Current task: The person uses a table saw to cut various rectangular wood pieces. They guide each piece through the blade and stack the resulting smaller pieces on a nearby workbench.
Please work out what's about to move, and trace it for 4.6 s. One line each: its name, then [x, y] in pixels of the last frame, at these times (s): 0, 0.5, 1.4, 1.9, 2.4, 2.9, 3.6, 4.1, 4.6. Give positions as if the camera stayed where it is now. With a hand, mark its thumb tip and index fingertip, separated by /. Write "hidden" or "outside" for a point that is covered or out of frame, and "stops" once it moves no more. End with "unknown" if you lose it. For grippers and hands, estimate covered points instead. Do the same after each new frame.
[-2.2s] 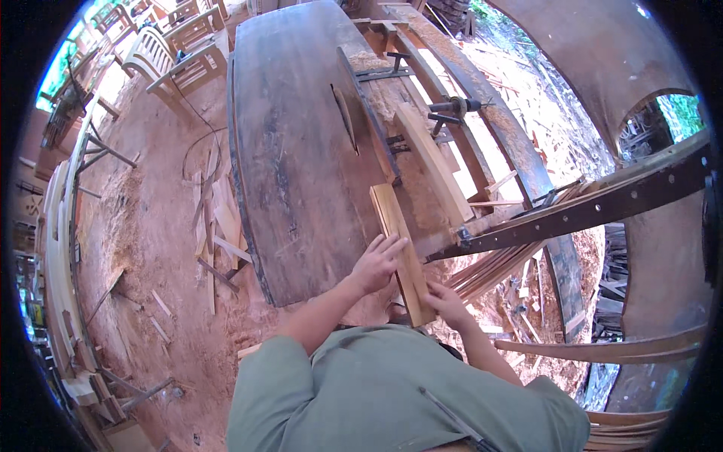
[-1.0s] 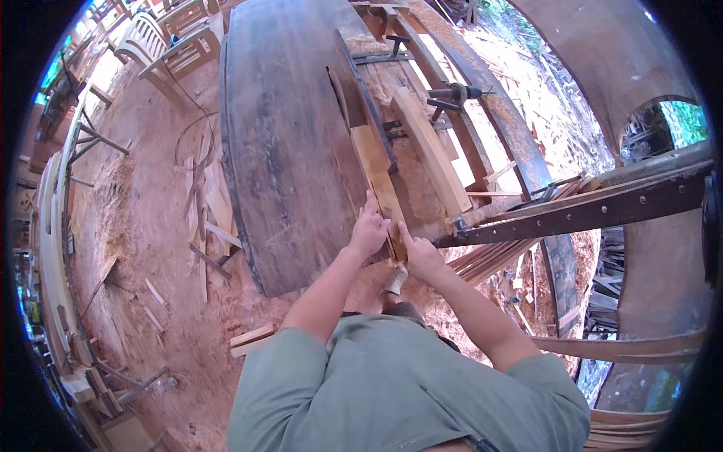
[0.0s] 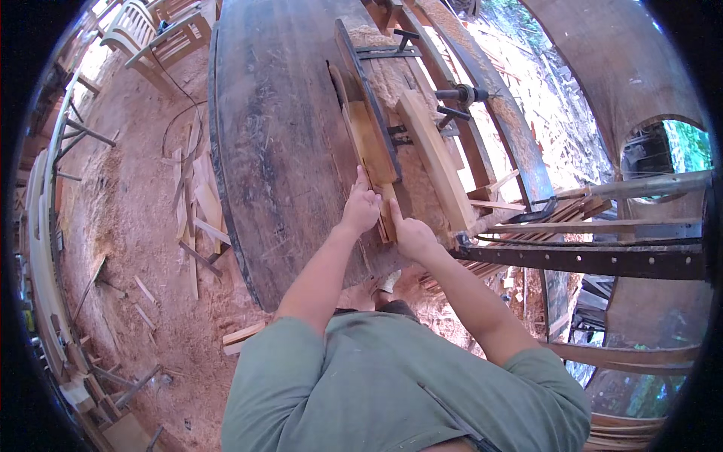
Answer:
narrow yellow-brown wood piece: [373, 164] [369, 145] [383, 196] [394, 222] [412, 182] [412, 175] stops
thin wood offcut strip: hidden hidden [370, 198] [221, 240] hidden hidden hidden hidden hidden
wide pale wood plank: [436, 159] [436, 159] [436, 159] [436, 159] [436, 159] [438, 159] [379, 235] [378, 204] [374, 198]
left hand: [377, 195]/[375, 193] [377, 194]/[377, 192] [389, 257]/[382, 251] [251, 294]/[249, 292] [251, 291]/[237, 289] [269, 290]/[256, 284] [375, 231]/[380, 233] [376, 232]/[370, 226] [373, 225]/[367, 217]
right hand: [403, 235]/[398, 199] [397, 209]/[392, 176] [406, 275]/[407, 237] [412, 296]/[420, 267] [421, 244]/[440, 221] [459, 189]/[467, 191] [429, 274]/[397, 273] [407, 280]/[410, 244] [408, 264]/[407, 232]

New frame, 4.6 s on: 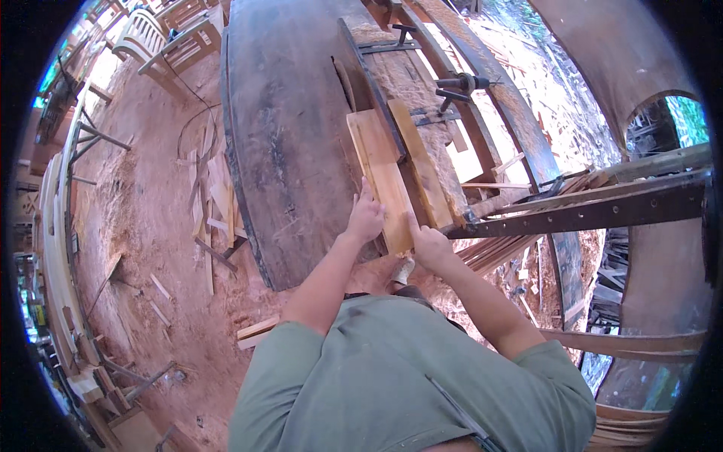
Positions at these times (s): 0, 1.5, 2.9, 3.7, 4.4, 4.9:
wide pale wood plank: [382, 181] [362, 114] [403, 182] [386, 198] [380, 175] [376, 162]
left hand: [381, 207]/[375, 200] [372, 173]/[375, 174] [396, 210]/[395, 208] [394, 231]/[391, 228] [392, 208]/[390, 210] [386, 191]/[383, 193]
right hand: [417, 243]/[414, 211] [400, 175]/[394, 144] [427, 258]/[428, 236] [416, 269]/[416, 233] [416, 247]/[414, 209] [416, 226]/[409, 193]

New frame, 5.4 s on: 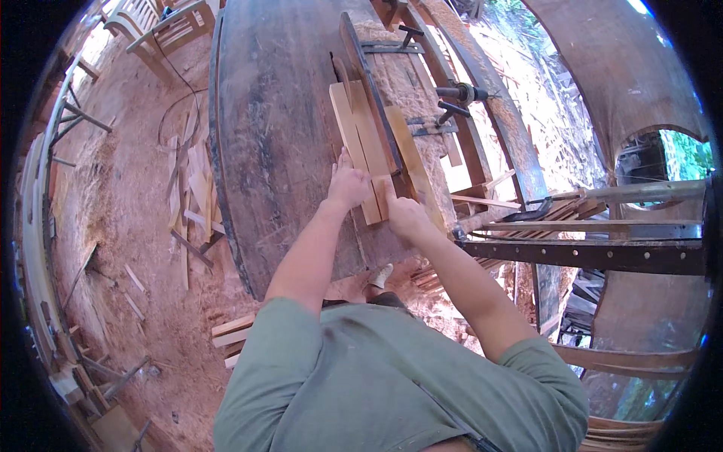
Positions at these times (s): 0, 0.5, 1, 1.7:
wide pale wood plank: [364, 149] [361, 140] [380, 207] [405, 202]
pale wood strip: hidden [350, 140] [368, 208] [232, 223]
left hand: [368, 176]/[363, 177] [365, 163]/[360, 163] [387, 261]/[376, 251] [261, 303]/[256, 305]
right hand: [395, 209]/[393, 181] [394, 197]/[390, 169] [410, 282]/[411, 249] [410, 277]/[421, 258]

